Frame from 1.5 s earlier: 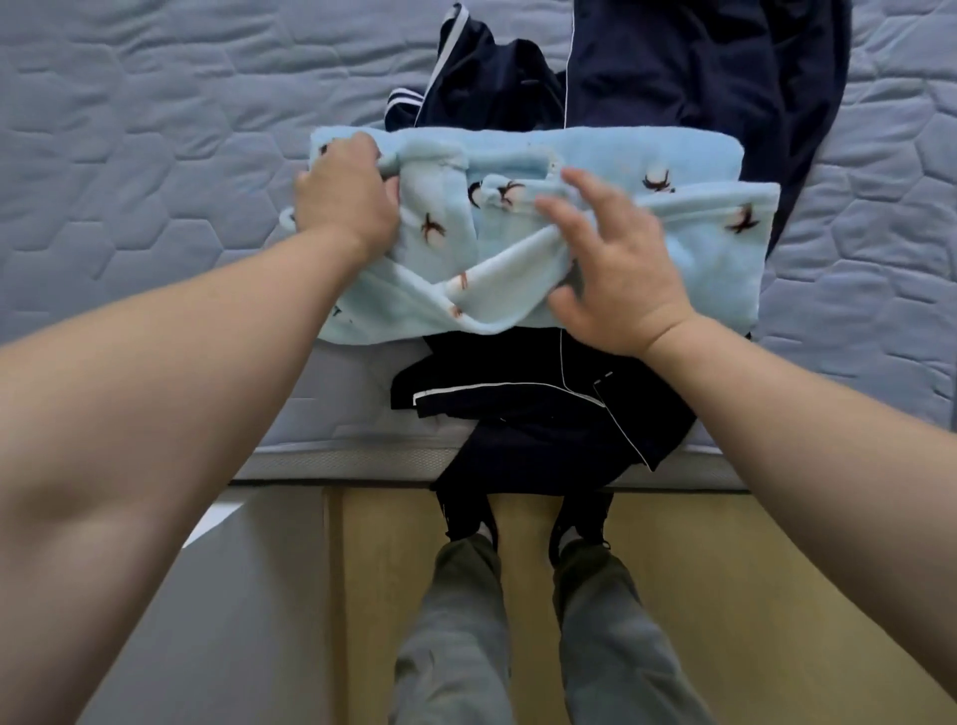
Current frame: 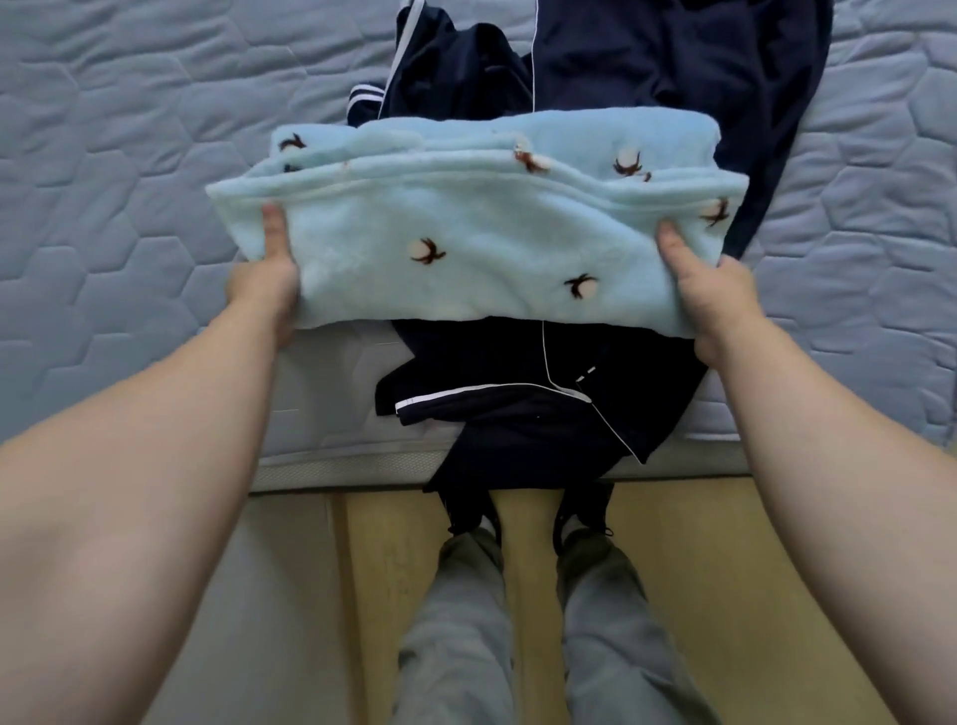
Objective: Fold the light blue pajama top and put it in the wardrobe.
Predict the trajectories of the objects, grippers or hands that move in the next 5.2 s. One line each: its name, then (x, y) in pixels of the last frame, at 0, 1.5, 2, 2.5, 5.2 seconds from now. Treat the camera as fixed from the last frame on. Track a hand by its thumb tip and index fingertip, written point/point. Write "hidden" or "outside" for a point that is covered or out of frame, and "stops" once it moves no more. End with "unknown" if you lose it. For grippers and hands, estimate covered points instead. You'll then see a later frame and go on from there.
light blue fleece pajama top: (486, 224) (271, 202) (236, 262) (316, 271) hidden
right hand: (657, 222)/(658, 246) (272, 254)/(335, 146) (210, 183)/(222, 189) (307, 203)/(339, 148) unknown

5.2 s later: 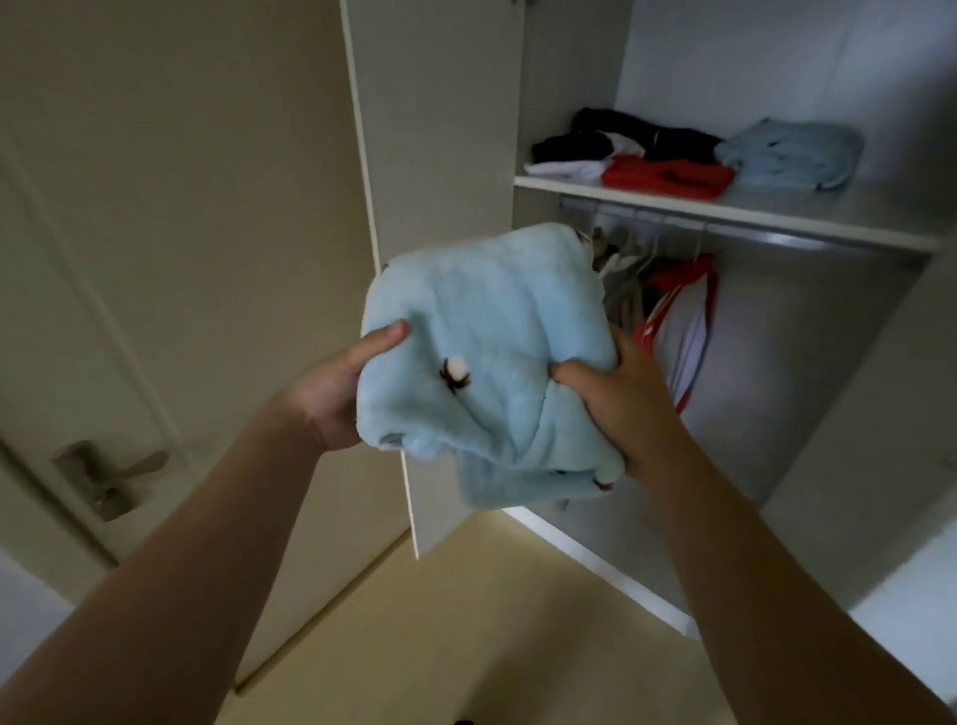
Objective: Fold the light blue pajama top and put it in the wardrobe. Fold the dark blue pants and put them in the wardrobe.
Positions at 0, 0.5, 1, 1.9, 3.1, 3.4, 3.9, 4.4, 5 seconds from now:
light blue fleece pajama top: (490, 359) (632, 177) (772, 92) (810, 46) (798, 101) (797, 83) (776, 63) hidden hidden
right hand: (552, 365)/(565, 323) (687, 125)/(693, 165) (818, 83)/(864, 70) (846, 47)/(876, 31) (816, 134)/(829, 96) (837, 98)/(843, 66) (821, 84)/(832, 85) (840, 232)/(836, 249) outside

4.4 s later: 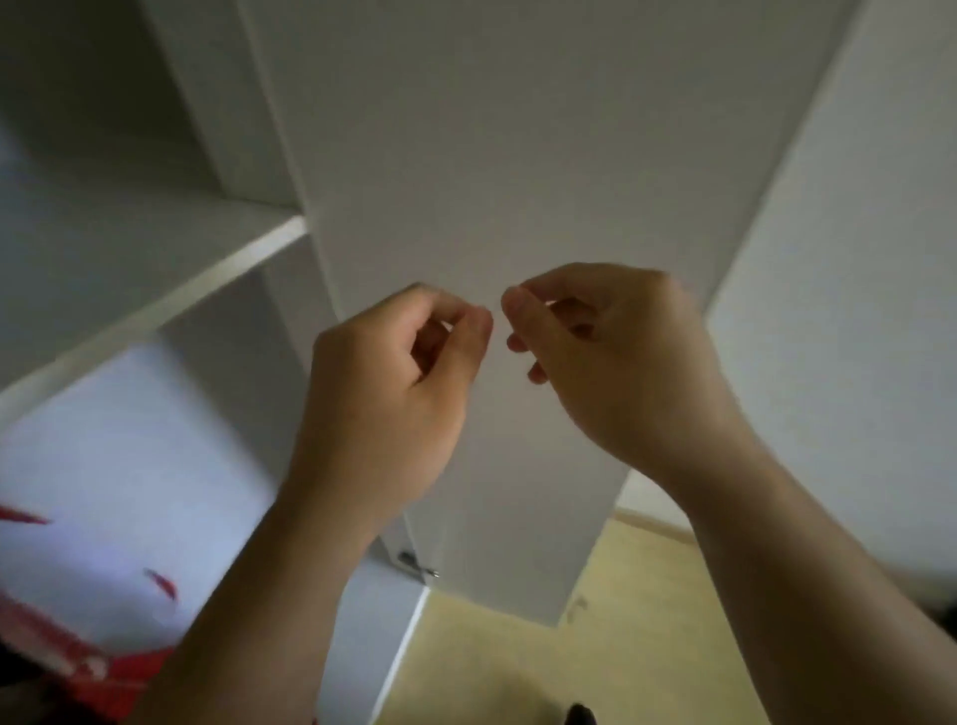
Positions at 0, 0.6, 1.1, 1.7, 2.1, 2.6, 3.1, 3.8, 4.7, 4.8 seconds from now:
left hand: (487, 318)/(485, 343) outside outside outside outside outside unknown
right hand: (513, 287)/(502, 310) outside outside outside outside outside outside unknown

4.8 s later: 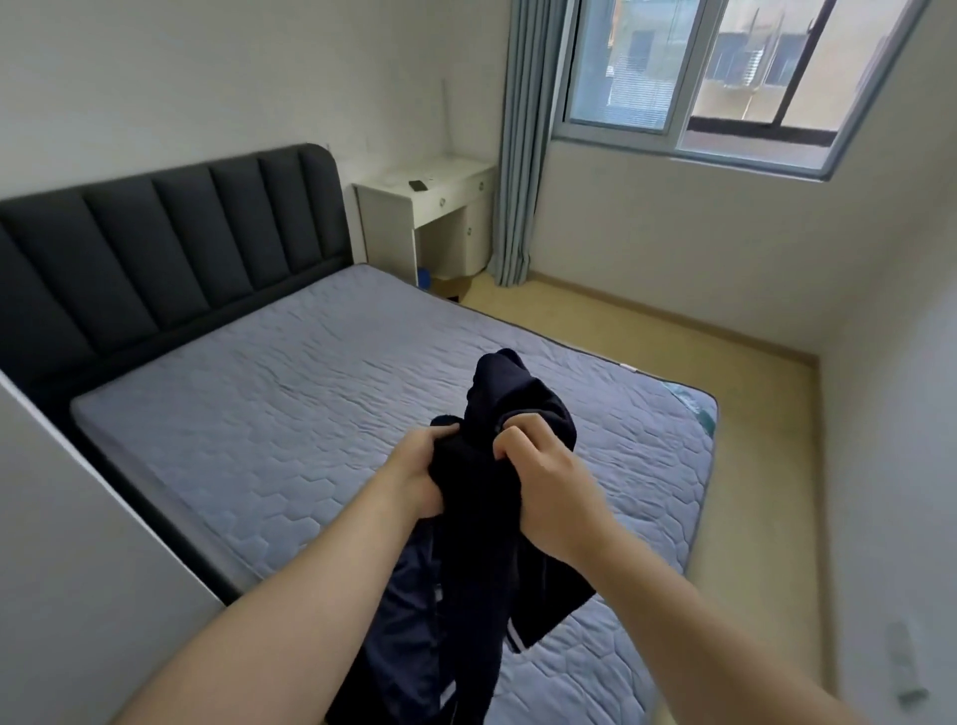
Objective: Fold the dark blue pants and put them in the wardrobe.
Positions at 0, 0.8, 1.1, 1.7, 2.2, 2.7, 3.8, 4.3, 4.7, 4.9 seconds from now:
dark blue pants with white side stripes: (486, 516) (487, 477) (490, 463) (558, 437) (563, 442) (549, 440) (590, 457) (634, 417) (687, 312) (695, 293)
left hand: (463, 430)/(487, 449) (500, 399)/(482, 356) (466, 280)/(461, 275) (489, 253)/(486, 232) (543, 213)/(537, 184) (554, 233)/(582, 244) (631, 264)/(643, 258) (687, 254)/(683, 243) (735, 176)/(736, 161) (728, 204)/(726, 188)
right hand: (524, 480)/(502, 456) (545, 423)/(538, 394) (582, 320)/(591, 304) (662, 267)/(695, 272) (660, 310)/(594, 329) (620, 269)/(648, 270) (719, 269)/(700, 263) (728, 254)/(731, 248) (779, 173)/(783, 160) (777, 198)/(779, 184)

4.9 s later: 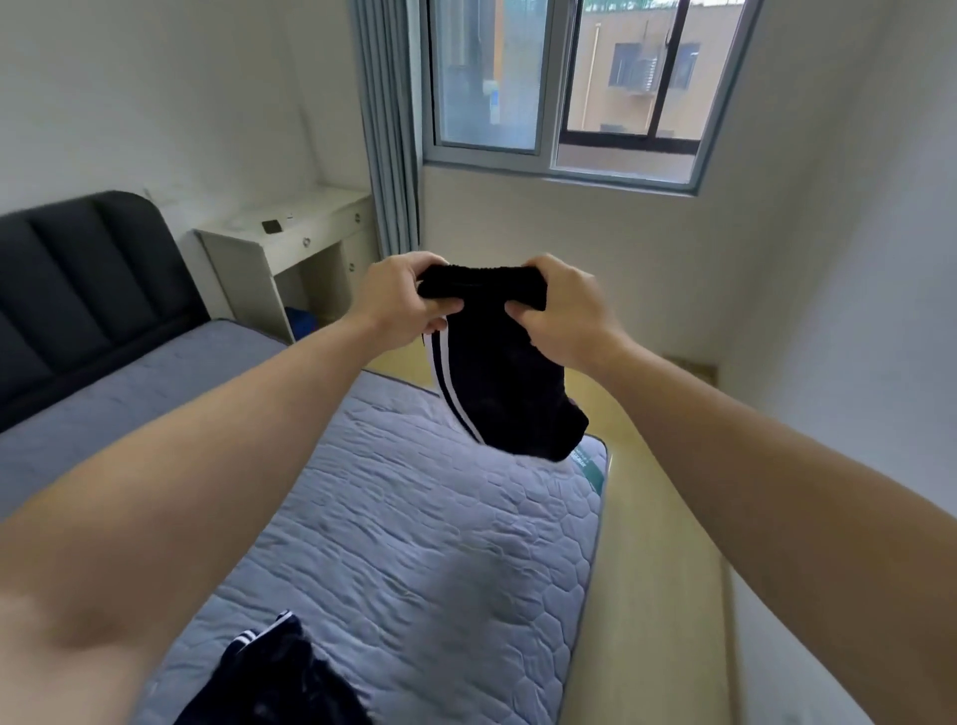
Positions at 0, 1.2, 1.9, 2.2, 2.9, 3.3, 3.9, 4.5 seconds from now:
dark blue pants with white side stripes: (505, 381) outside outside outside outside outside outside outside
left hand: (455, 311)/(452, 287) outside outside (425, 705)/(433, 685) (439, 692)/(443, 678) (434, 679)/(439, 674) outside/(424, 717) outside
right hand: (511, 304)/(517, 281) outside outside (465, 714)/(468, 700) (458, 715)/(469, 695) (465, 704)/(475, 689) (462, 647)/(483, 650) outside

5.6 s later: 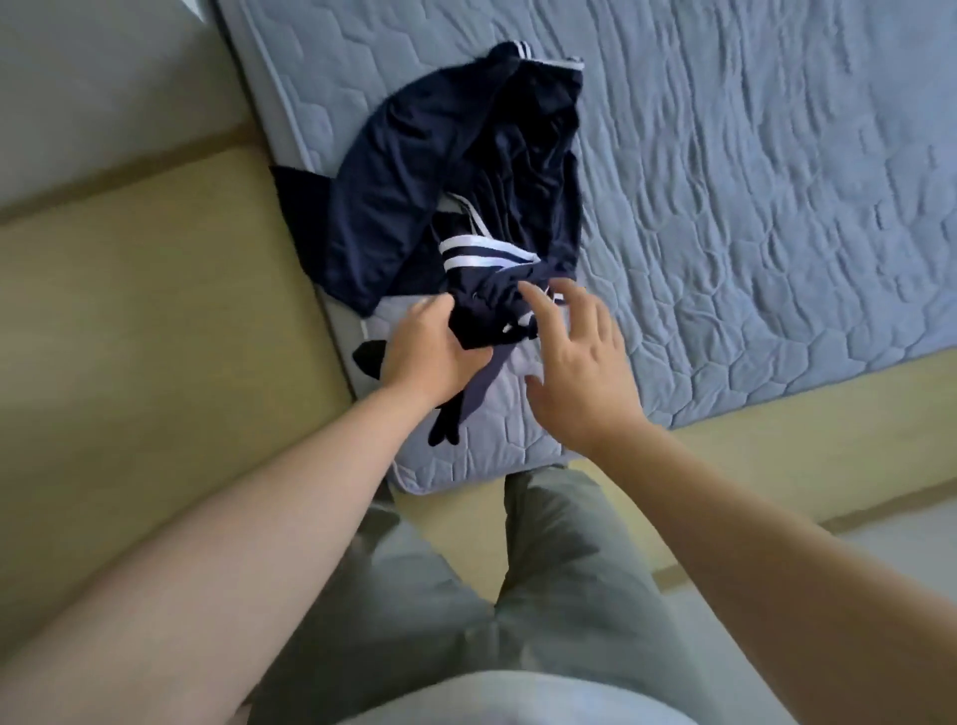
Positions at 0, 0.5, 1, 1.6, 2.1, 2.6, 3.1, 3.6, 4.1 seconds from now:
dark blue pants with white side stripes: (481, 321) outside hidden hidden hidden hidden hidden hidden hidden
left hand: (493, 345)/(465, 329) outside outside unknown
right hand: (541, 377)/(531, 288) outside unknown

